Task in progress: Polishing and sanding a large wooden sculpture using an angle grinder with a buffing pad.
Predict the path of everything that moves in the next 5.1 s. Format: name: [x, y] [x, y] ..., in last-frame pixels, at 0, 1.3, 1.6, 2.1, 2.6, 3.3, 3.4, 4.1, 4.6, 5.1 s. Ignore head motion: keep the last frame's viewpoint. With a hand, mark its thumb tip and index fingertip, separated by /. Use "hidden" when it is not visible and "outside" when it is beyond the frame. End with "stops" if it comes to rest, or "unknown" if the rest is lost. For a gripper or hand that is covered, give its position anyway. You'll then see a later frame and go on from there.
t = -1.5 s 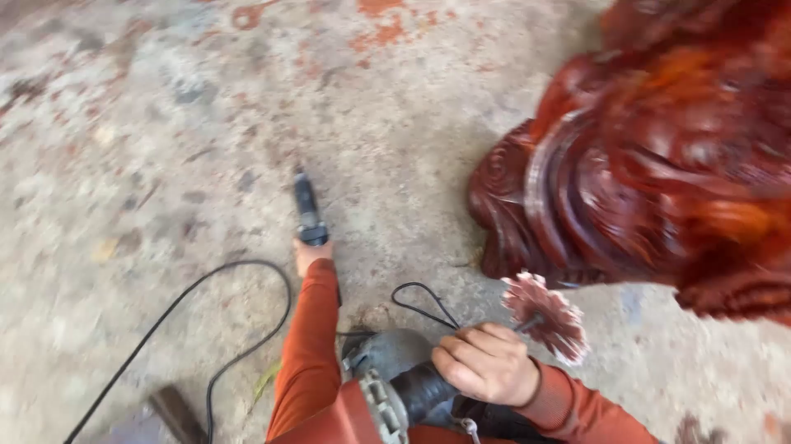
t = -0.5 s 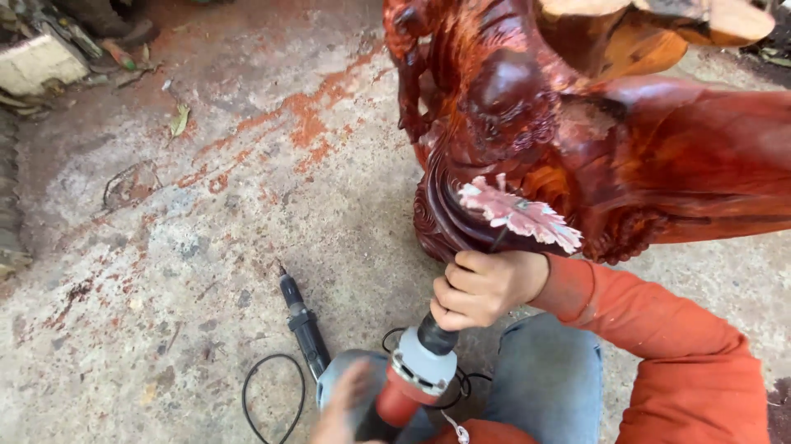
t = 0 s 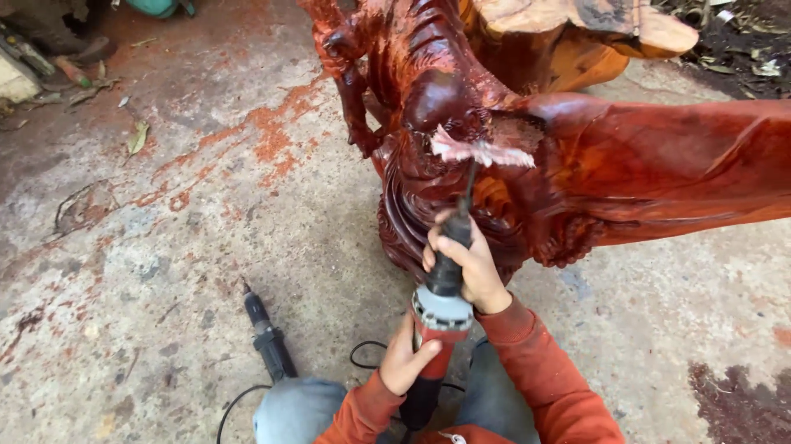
red grinder with buffing pad: [442, 308] [465, 320] [468, 318] [466, 279] [463, 264] [467, 273] [472, 272] [486, 275] [486, 275] [468, 312]
left hand: [437, 341]/[426, 304] [452, 332]/[475, 317] [453, 328]/[473, 323] [462, 336]/[450, 305] [453, 321]/[448, 292] [461, 335]/[456, 309] [465, 333]/[459, 311] [476, 338]/[473, 311] [484, 339]/[476, 311] [481, 363]/[470, 335]
right hand: [439, 246]/[444, 222] [476, 263]/[466, 259] [484, 262]/[475, 257] [473, 223]/[474, 217] [474, 207]/[476, 207] [476, 214]/[477, 214] [482, 213]/[483, 211] [498, 217]/[499, 216] [488, 213]/[488, 213] [456, 263]/[459, 259]

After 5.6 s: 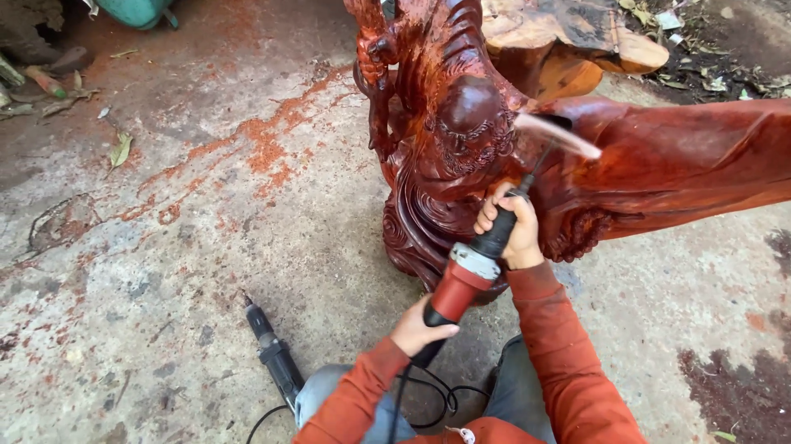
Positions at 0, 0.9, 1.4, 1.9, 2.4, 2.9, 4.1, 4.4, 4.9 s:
red grinder with buffing pad: [473, 264] [424, 244] [480, 269] [489, 262] [495, 346] [523, 372] [616, 177] [611, 151] [602, 123]
left hand: [462, 331]/[448, 303] [389, 323]/[377, 297] [470, 341]/[453, 311] [484, 328]/[467, 305] [491, 405]/[477, 379] [533, 441]/[514, 406] [740, 190]/[670, 223] [716, 162]/[639, 209] [698, 149]/[634, 186]
right hand: [498, 201]/[496, 201] [475, 188]/[472, 194] [507, 209]/[502, 206] [506, 199]/[502, 198] [509, 284]/[508, 283] [511, 274]/[516, 281] [501, 141]/[511, 131] [514, 122]/[527, 111] [523, 85]/[522, 77]

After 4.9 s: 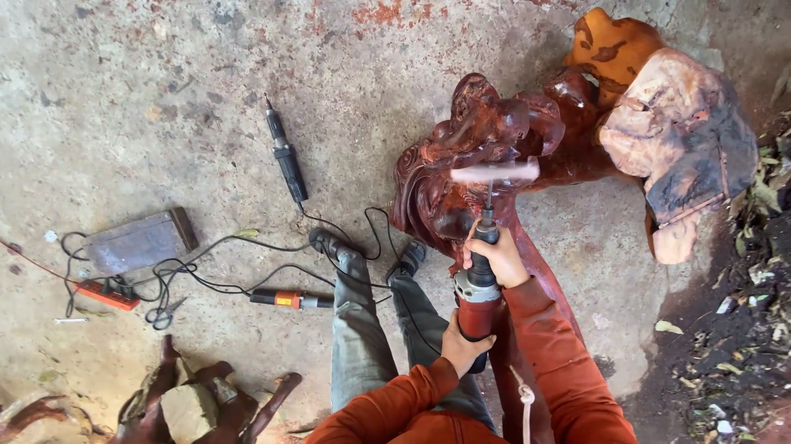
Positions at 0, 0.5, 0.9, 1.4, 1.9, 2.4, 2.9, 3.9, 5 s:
red grinder with buffing pad: [477, 290] [466, 291] [467, 293] [456, 296] [444, 293] [436, 293] [423, 306] [444, 304] [494, 280]
left hand: [494, 336]/[471, 312] [483, 340]/[462, 315] [486, 339]/[465, 313] [471, 353]/[455, 327] [460, 354]/[447, 333] [450, 354]/[438, 331] [421, 366]/[404, 336] [463, 353]/[444, 328] [495, 334]/[475, 304]
right hand: [462, 245]/[467, 241] [452, 248]/[457, 245] [451, 246]/[456, 243] [445, 247]/[448, 248] [432, 244]/[434, 247] [426, 243]/[428, 249] [425, 253]/[427, 260] [435, 255]/[439, 260] [497, 234]/[499, 242]

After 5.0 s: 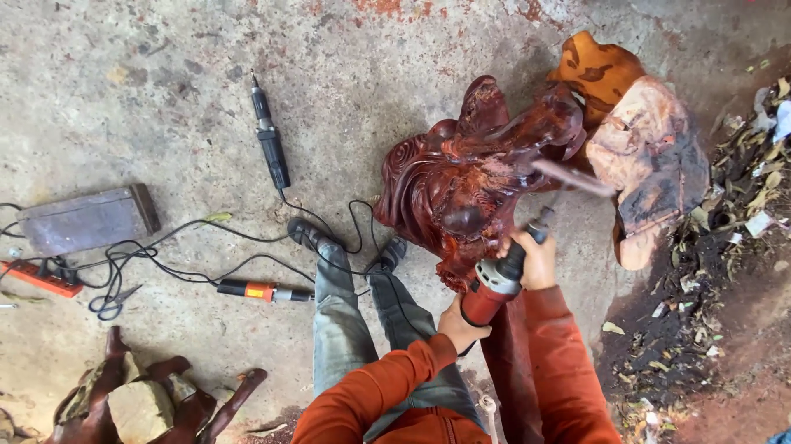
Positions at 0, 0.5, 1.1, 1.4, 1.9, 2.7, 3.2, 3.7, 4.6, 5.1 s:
red grinder with buffing pad: [497, 277] [411, 281] [374, 255] [375, 238] [399, 173] [384, 172] [400, 179] [384, 173] [269, 197] [137, 198]
left hand: [493, 330]/[471, 301] [361, 345]/[346, 297] [262, 321]/[279, 255] [261, 293]/[281, 235] [305, 214]/[310, 172] [283, 207]/[299, 169] [294, 221]/[314, 172] [288, 220]/[304, 173] [126, 239]/[171, 189] outside/[41, 190]
right hand: [507, 233]/[508, 241] [453, 235]/[452, 243] [416, 222]/[418, 230] [409, 205]/[412, 214] [429, 144]/[432, 155] [414, 146]/[420, 158] [435, 153]/[445, 167] [418, 145]/[427, 158] [313, 167]/[322, 175] [197, 165]/[214, 180]

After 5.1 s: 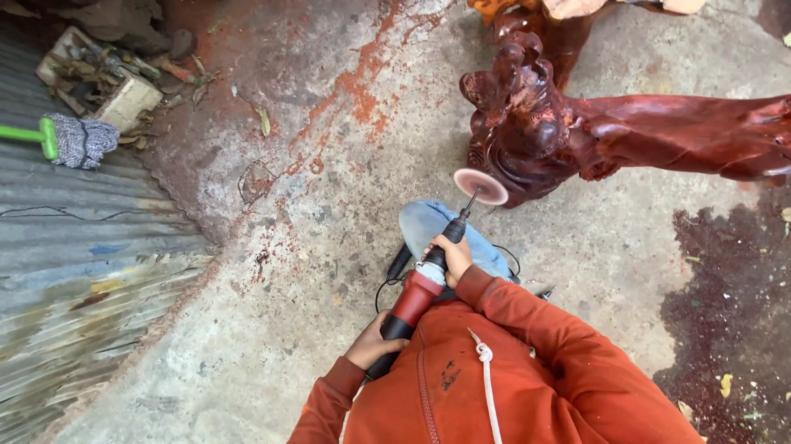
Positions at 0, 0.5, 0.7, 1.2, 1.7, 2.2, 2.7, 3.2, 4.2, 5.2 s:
red grinder with buffing pad: [428, 275] [398, 258] [374, 224] [354, 67] outside outside outside outside outside outside
left hand: [408, 341]/[401, 312] [384, 324]/[375, 294] [365, 288]/[355, 264] [326, 120]/[324, 103] [338, 47]/[355, 27] outside outside outside outside outside
right hand: [430, 240]/[439, 240] [395, 220]/[406, 218] [365, 188]/[376, 190] [361, 31]/[372, 35] outside outside outside outside outside outside/[522, 1]

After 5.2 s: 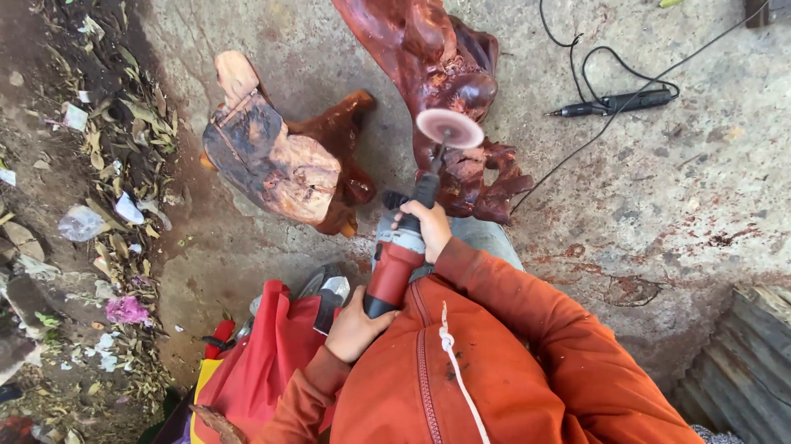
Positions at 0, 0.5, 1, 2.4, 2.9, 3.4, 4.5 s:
red grinder with buffing pad: [403, 241] [410, 242] [395, 240] [387, 234] [383, 245] [377, 250] [374, 226]
left hand: [401, 314]/[376, 296] [394, 309]/[373, 290] [373, 303]/[361, 293] [361, 296]/[348, 278] [353, 303]/[347, 283] [350, 311]/[340, 291] [355, 289]/[340, 273]
right hand: [400, 207]/[405, 207] [408, 209]/[413, 209] [399, 206]/[402, 210] [395, 203]/[398, 207] [396, 212]/[400, 217] [384, 215]/[389, 220] [378, 196]/[383, 196]

